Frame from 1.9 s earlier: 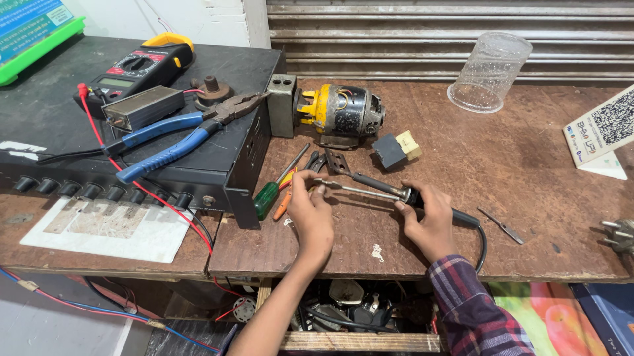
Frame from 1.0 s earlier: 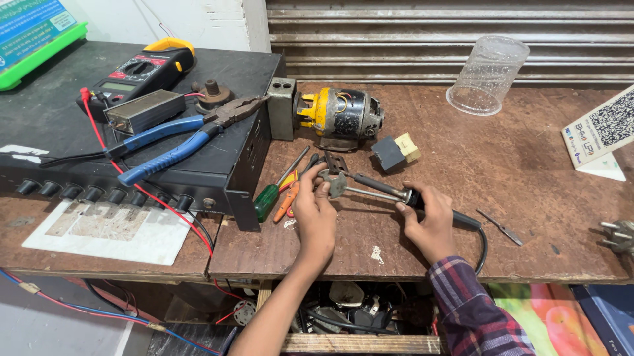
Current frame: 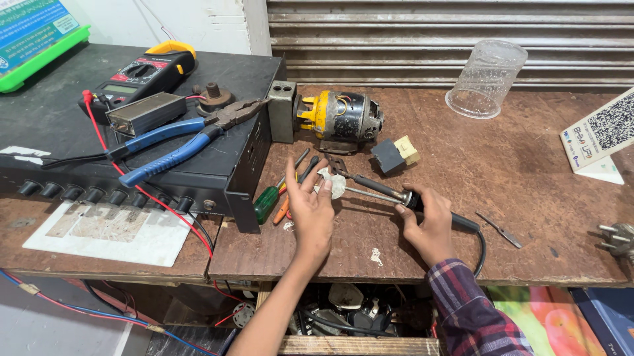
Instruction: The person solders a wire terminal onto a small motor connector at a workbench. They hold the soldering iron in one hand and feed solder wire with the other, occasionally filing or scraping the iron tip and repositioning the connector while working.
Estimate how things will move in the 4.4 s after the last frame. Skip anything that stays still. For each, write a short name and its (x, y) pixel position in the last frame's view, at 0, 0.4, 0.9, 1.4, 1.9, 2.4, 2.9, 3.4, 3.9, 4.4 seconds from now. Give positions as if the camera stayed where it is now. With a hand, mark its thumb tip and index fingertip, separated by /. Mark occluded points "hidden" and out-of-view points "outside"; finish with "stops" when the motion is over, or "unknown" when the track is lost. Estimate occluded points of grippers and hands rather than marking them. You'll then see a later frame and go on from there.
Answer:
left hand: (329, 183)/(291, 157) (329, 190)/(316, 165) (334, 179)/(329, 166) (334, 185)/(334, 174) (334, 180)/(327, 174) (331, 178)/(330, 175) (323, 190)/(319, 175) (325, 177)/(322, 172) (339, 187)/(335, 176) (329, 178)/(332, 173)

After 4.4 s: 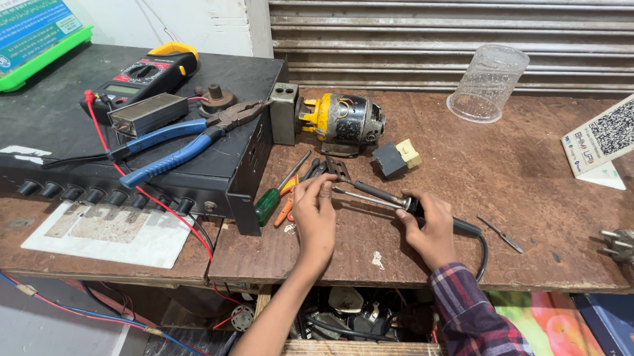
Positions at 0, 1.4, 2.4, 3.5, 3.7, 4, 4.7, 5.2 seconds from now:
black soldering iron: (413, 205) (405, 216) (413, 220) stops
thin metal tool with flat round head: (360, 196) (337, 181) (356, 199) (357, 206) (357, 204) (359, 205) stops
left hand: (329, 181)/(333, 176) (314, 185)/(295, 168) (335, 187)/(324, 171) (325, 188)/(320, 189) (325, 183)/(319, 182) (339, 188)/(331, 182) (325, 194)/(334, 187) (332, 186)/(332, 186)
right hand: (400, 212)/(407, 195) (391, 224)/(399, 206) (398, 228)/(407, 212) stops

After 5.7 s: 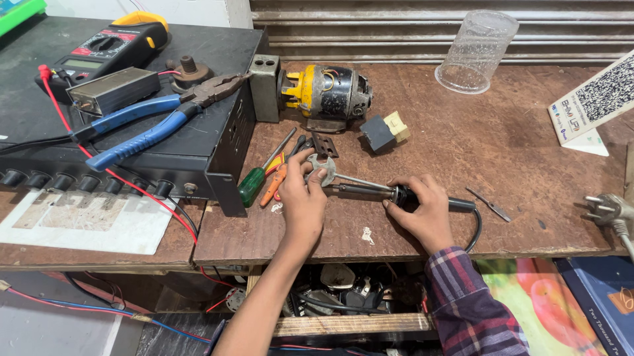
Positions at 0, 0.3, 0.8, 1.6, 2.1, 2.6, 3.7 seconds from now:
left hand: (321, 170)/(311, 153) (317, 168)/(322, 163) (321, 158)/(325, 160) (310, 171)/(313, 159) (311, 169)/(296, 145) (314, 170)/(311, 152) (327, 173)/(312, 146)

